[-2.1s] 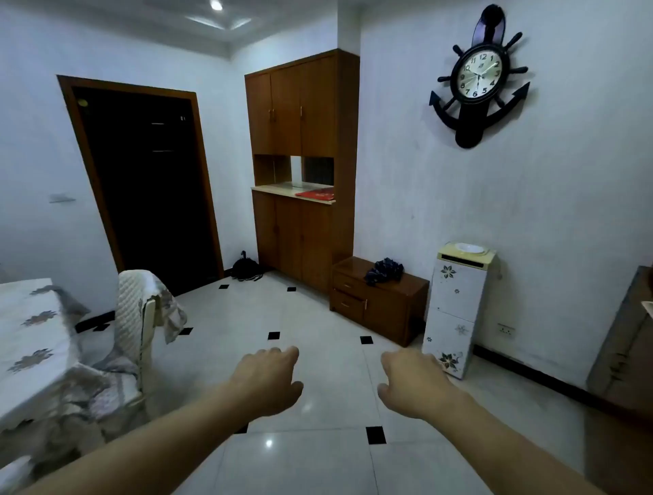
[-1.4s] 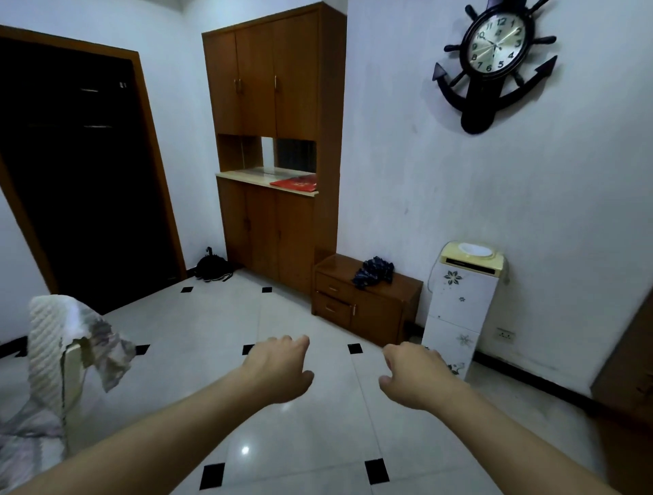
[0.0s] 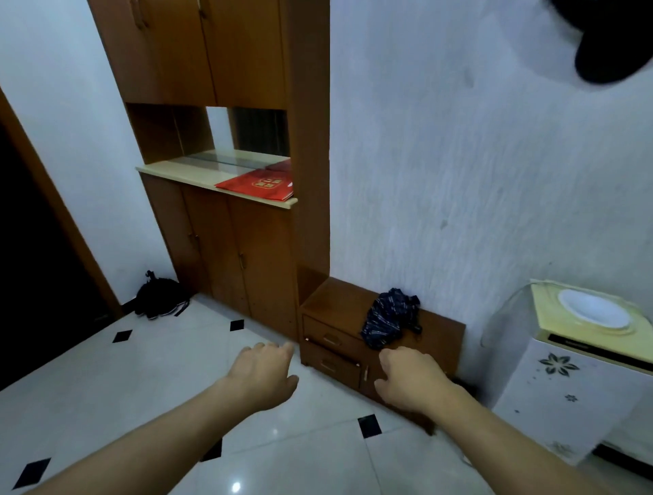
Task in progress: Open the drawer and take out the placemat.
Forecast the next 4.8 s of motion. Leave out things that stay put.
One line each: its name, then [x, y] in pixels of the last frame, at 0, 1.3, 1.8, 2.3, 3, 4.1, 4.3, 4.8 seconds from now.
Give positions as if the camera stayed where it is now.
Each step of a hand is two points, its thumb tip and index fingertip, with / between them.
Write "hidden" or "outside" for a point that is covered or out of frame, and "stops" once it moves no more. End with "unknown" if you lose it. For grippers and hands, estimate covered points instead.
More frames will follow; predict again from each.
wooden drawer with white interior: [332, 340] [332, 340] [332, 340] [330, 340] [320, 354] [319, 334] stops
left hand: [297, 372]/[286, 356] [309, 287]/[310, 284] [319, 327]/[321, 323] [325, 337]/[330, 336] [298, 379]/[302, 374] [305, 348]/[295, 345] [304, 343]/[296, 339] [307, 331]/[308, 332]
right hand: [373, 379]/[385, 373] [332, 294]/[336, 295] [333, 327]/[335, 329] [334, 346]/[335, 340] [311, 378]/[314, 372] [330, 358]/[343, 366] stops

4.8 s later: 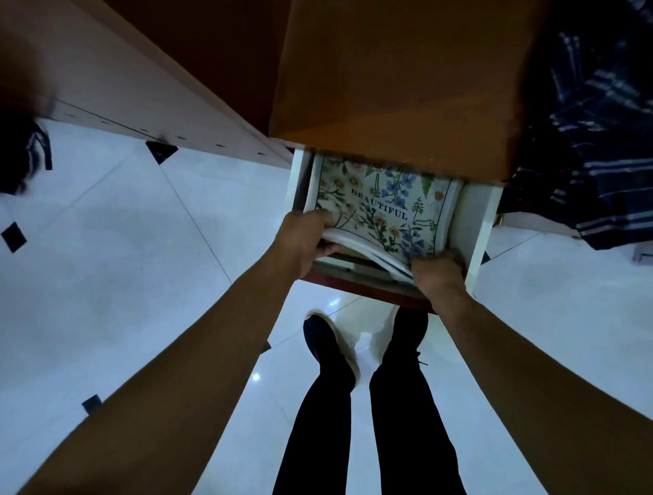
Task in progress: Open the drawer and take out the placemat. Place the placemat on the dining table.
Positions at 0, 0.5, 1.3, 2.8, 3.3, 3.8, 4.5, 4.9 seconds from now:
wildflower placemat printed BEAUTIFUL: [380, 209] [365, 228] [414, 399] hidden hidden outside outside outside
left hand: [330, 221]/[333, 220] [297, 268]/[302, 254] outside/[115, 460] unknown

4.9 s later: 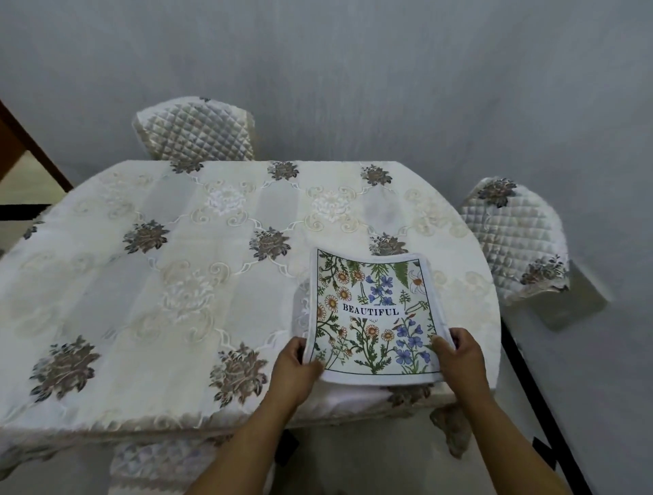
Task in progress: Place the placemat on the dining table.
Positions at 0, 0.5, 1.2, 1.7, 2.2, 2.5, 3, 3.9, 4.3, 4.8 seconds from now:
wildflower placemat printed BEAUTIFUL: [371, 315] [386, 321] [391, 323] [336, 296] [154, 316] [140, 328] [149, 333] [155, 335] stops
left hand: [319, 366]/[318, 353] [345, 363]/[339, 353] [349, 343]/[349, 350] [269, 319]/[271, 325] [53, 351]/[49, 359] [47, 356]/[45, 361] [74, 377]/[66, 367] [143, 307]/[141, 286] [152, 288]/[157, 271] [108, 346]/[107, 321]
right hand: [432, 339]/[438, 341] [444, 350]/[452, 349] [442, 349]/[457, 356] [403, 312]/[404, 321] [216, 338]/[223, 353] [194, 348]/[204, 360] [186, 369]/[202, 358] [157, 318]/[173, 294] [174, 293]/[186, 271] [183, 353]/[202, 326]

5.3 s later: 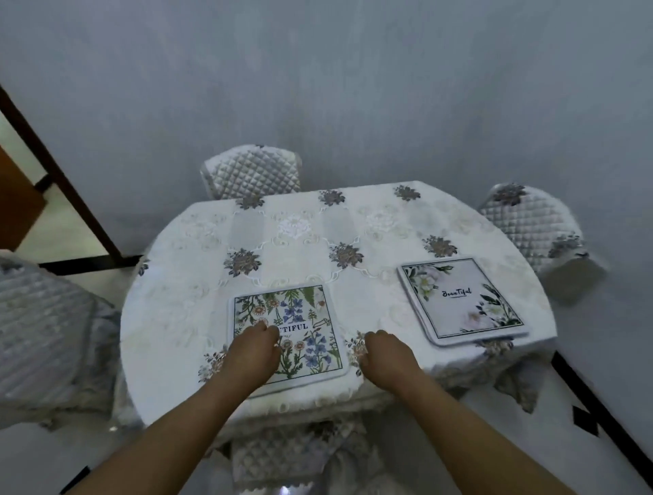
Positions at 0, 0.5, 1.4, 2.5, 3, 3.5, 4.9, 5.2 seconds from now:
white placemat with roses and script lettering: [460, 297] [460, 297] [460, 297] [453, 302] [489, 253] [564, 202] [463, 206] [459, 220]
left hand: [278, 343]/[273, 339] [419, 371]/[407, 359] [497, 304]/[480, 293] [444, 301]/[432, 298] [476, 243]/[477, 249] [558, 191]/[567, 196] [488, 220]/[499, 217] [486, 234]/[494, 232]
right hand: [364, 354]/[370, 351] [541, 392]/[540, 380] [580, 317]/[576, 309] [500, 280]/[501, 276] [535, 232]/[542, 235] [605, 177]/[609, 182] [449, 180]/[454, 179] [442, 195]/[446, 194]

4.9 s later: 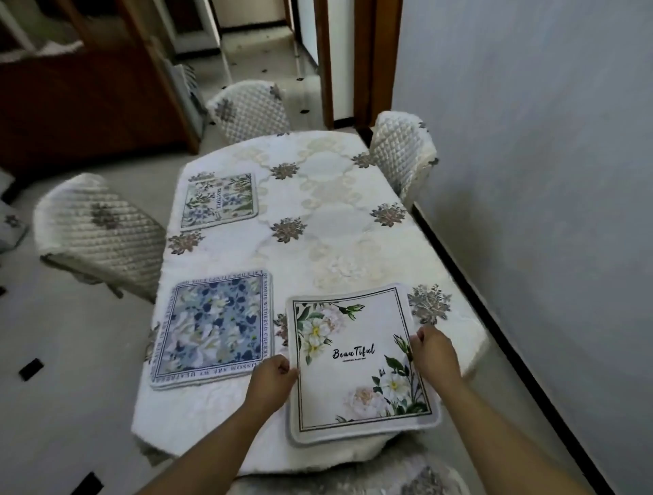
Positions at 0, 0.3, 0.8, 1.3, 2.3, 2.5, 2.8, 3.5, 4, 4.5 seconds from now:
white placemat with roses and script lettering: [357, 359] [344, 363] [343, 365] stops
left hand: [296, 372]/[285, 379] [288, 380]/[280, 385] [315, 390]/[303, 363] [320, 407]/[311, 381] [308, 338]/[294, 321] [313, 388]/[299, 366] [304, 411]/[298, 387] [143, 408]/[140, 399] [25, 413]/[28, 408] [125, 338]/[131, 330]
right hand: [416, 336]/[422, 346] [398, 337]/[403, 345] [345, 379]/[346, 357] [384, 385]/[380, 358] [374, 329]/[380, 306] [387, 381]/[393, 357] [391, 398]/[399, 378] [261, 372]/[262, 361] [159, 396]/[164, 397] [201, 365]/[196, 372]

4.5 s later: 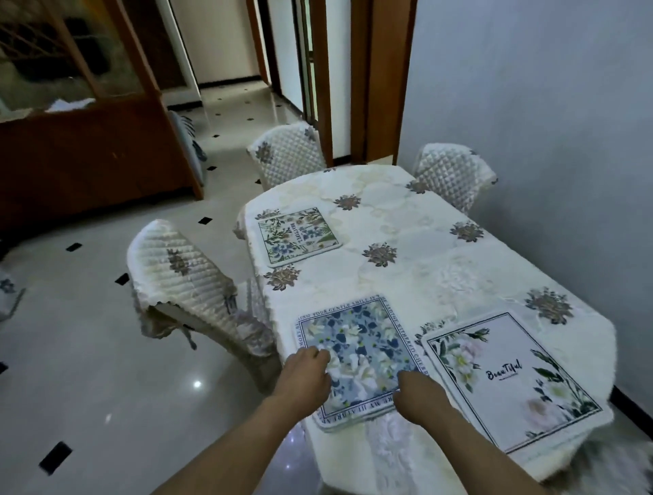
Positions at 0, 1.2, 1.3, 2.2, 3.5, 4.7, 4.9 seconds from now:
blue floral placemat with text border: [359, 354] [351, 351] [350, 349] [195, 253] [59, 189] [233, 129] [256, 127]
left hand: [325, 370]/[322, 362] [336, 305]/[331, 303] [335, 304]/[330, 304] [146, 239]/[148, 241] [17, 191]/[14, 194] [222, 115]/[220, 116] [249, 111]/[246, 111]
right hand: [399, 389]/[404, 395] [370, 395]/[367, 407] [369, 395]/[362, 397] [243, 253]/[245, 263] [94, 177]/[96, 178] [244, 134]/[240, 139] [262, 135]/[257, 139]

